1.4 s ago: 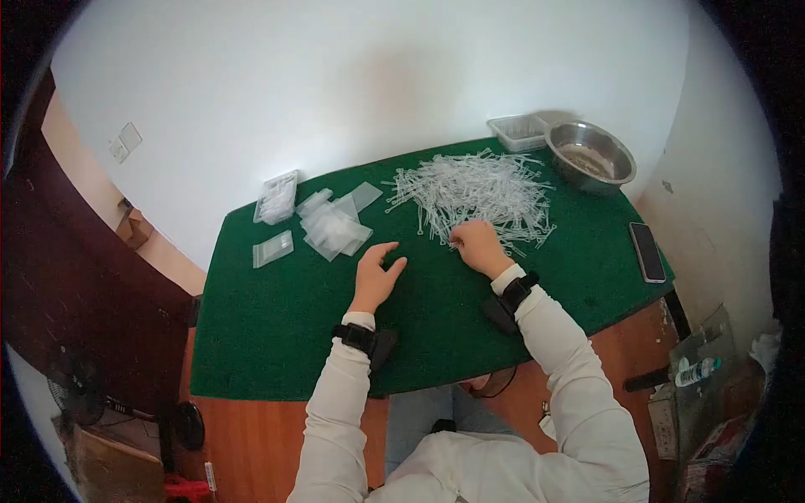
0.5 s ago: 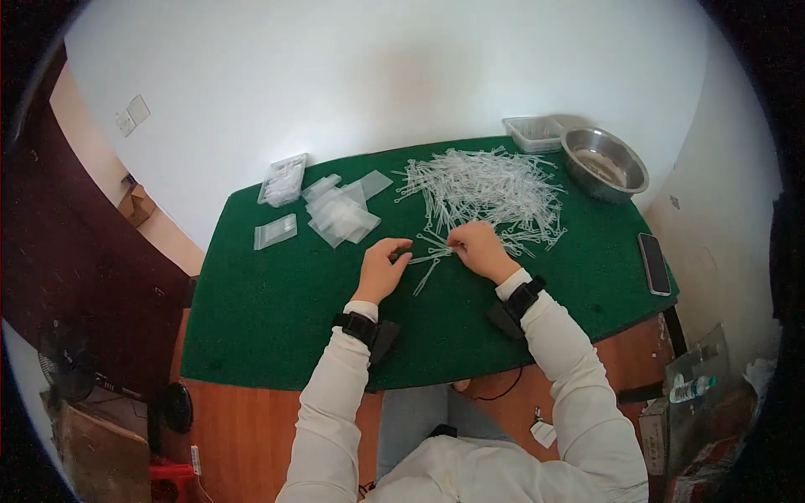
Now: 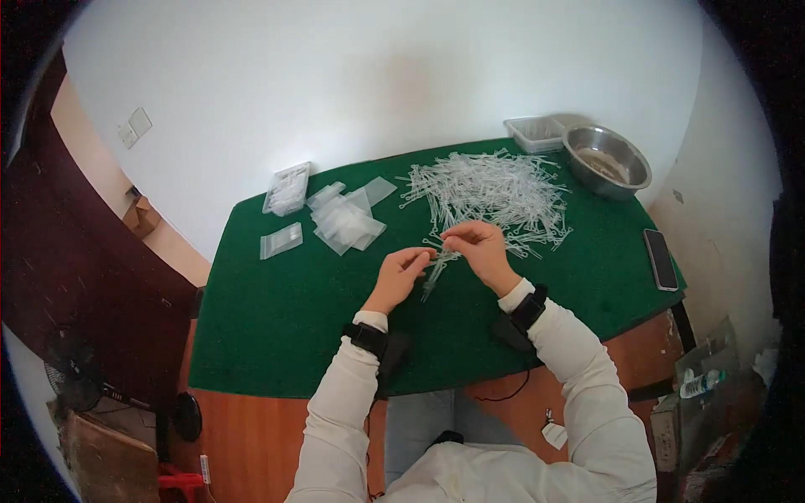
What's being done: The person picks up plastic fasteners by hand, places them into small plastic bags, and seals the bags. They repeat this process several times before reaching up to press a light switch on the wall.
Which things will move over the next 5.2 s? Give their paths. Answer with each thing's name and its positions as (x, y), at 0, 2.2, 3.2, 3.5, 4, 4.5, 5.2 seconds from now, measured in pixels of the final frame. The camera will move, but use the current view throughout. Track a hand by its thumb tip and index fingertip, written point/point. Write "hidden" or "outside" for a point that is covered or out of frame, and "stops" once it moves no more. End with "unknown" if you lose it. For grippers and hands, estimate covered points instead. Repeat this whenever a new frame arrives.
bunch of clear plastic fasteners: (438, 257) (413, 255) (412, 249) (412, 251) (413, 255) (395, 254) (398, 254)
left hand: (428, 261)/(431, 253) (413, 243)/(420, 241) (406, 248)/(414, 243) (406, 249)/(414, 242) (406, 250)/(414, 243) (385, 242)/(391, 237) unknown
right hand: (450, 239)/(451, 236) (459, 241)/(458, 230) (438, 253)/(437, 254) (430, 262)/(429, 264) (429, 271)/(430, 279) (449, 253)/(452, 252) (449, 264)/(446, 259)

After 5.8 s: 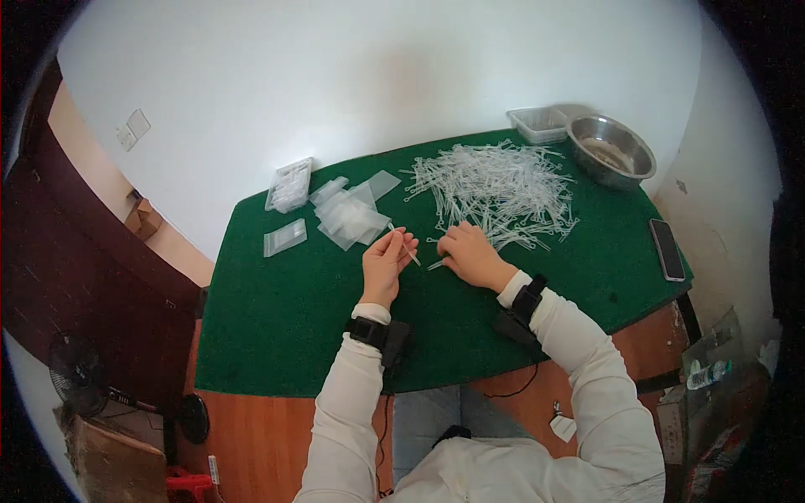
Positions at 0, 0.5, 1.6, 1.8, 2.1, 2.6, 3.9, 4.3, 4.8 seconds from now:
left hand: (397, 234)/(404, 230) (397, 235)/(403, 231) (415, 239)/(423, 234) (415, 240)/(422, 233) (413, 239)/(418, 234) (389, 233)/(393, 230) (405, 235)/(412, 230) (410, 238)/(416, 232) (413, 238)/(417, 234)
right hand: (447, 261)/(448, 256) (442, 255)/(440, 249) (434, 248)/(434, 255) (432, 251)/(434, 262) (428, 261)/(433, 273) (462, 235)/(466, 235) (436, 246)/(435, 253) (434, 251)/(435, 256) (429, 264)/(435, 262)

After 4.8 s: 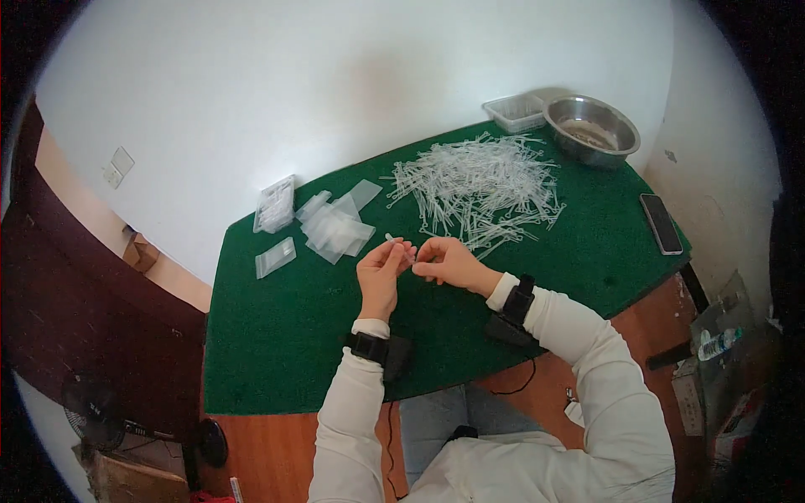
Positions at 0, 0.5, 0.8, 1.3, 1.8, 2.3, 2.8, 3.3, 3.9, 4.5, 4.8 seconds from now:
right hand: (416, 269)/(422, 266) (424, 263)/(427, 258) (451, 239)/(456, 236) (451, 245)/(456, 242) (429, 239)/(432, 246) (420, 254)/(419, 256) (417, 259)/(419, 264) (446, 235)/(452, 230) (435, 238)/(443, 236) (420, 251)/(422, 258) (418, 254)/(421, 261)

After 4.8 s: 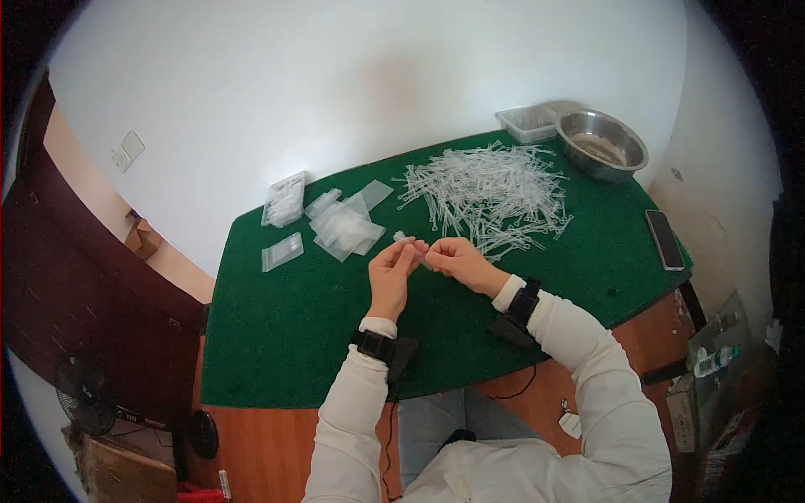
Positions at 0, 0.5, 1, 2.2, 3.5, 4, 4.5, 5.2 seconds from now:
bunch of clear plastic fasteners: (413, 249) (415, 252) (385, 251) (405, 251) (413, 251) (434, 269) (407, 253) (402, 253)
left hand: (407, 247)/(413, 240) (409, 248)/(414, 242) (377, 242)/(381, 238) (399, 245)/(407, 242) (410, 247)/(418, 243) (434, 262)/(443, 260) (410, 251)/(414, 245) (398, 245)/(404, 241)
right hand: (427, 256)/(430, 263) (427, 258)/(432, 264) (468, 228)/(472, 228) (451, 233)/(452, 229) (425, 260)/(432, 267) (432, 256)/(433, 254) (471, 228)/(474, 226) (488, 241)/(488, 239)

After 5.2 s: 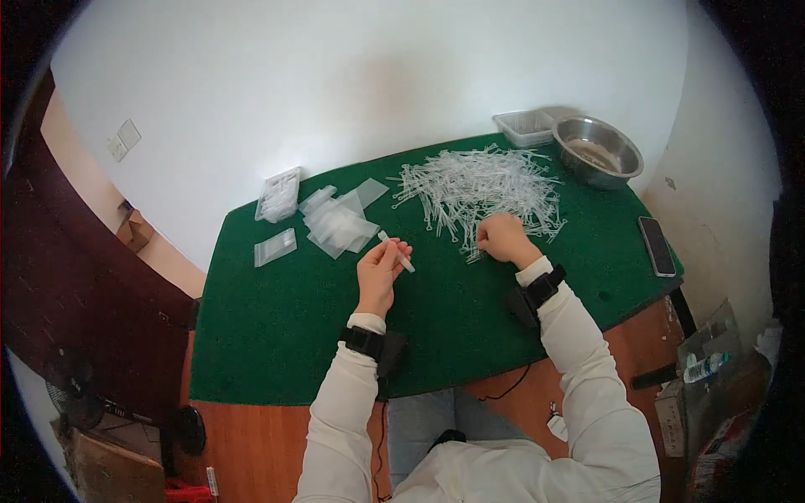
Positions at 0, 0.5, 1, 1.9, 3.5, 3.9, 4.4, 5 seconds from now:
bunch of clear plastic fasteners: (396, 251) (413, 251) (418, 251) (392, 249) (407, 254) stops
left hand: (392, 244)/(398, 240) (410, 249)/(418, 246) (419, 254)/(426, 246) (388, 242)/(395, 238) (405, 247)/(410, 243) (409, 249)/(418, 245) stops
right hand: (482, 243)/(482, 241) (432, 253)/(433, 259) (427, 255)/(429, 262) (461, 229)/(467, 229) (439, 244)/(440, 244) (428, 251)/(431, 261) (425, 254)/(438, 264) (424, 254)/(435, 268)

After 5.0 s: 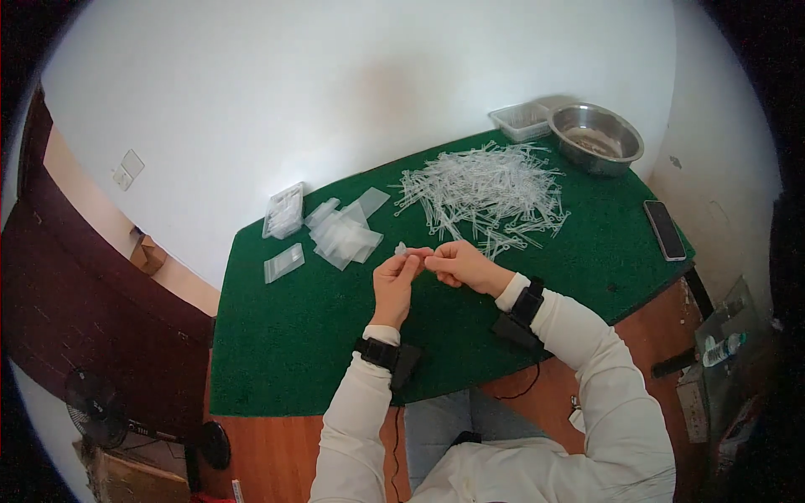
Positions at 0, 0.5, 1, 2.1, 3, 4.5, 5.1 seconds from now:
bunch of clear plastic fasteners: (409, 257) (400, 255) (417, 262) (413, 256) (410, 257) (330, 259) (342, 255)
small clear zip bag: hidden hidden hidden hidden hidden (362, 243) (410, 249)
left hand: (416, 257)/(423, 252) (399, 251)/(401, 243) (421, 261)/(421, 254) (417, 258)/(422, 249) (411, 255)/(415, 248) (329, 254)/(331, 250) (341, 251)/(342, 246)
right hand: (426, 260)/(439, 273) (460, 237)/(465, 236) (464, 250)/(469, 246) (428, 259)/(434, 269) (431, 264)/(435, 271) (373, 242)/(380, 230) (414, 228)/(409, 227)

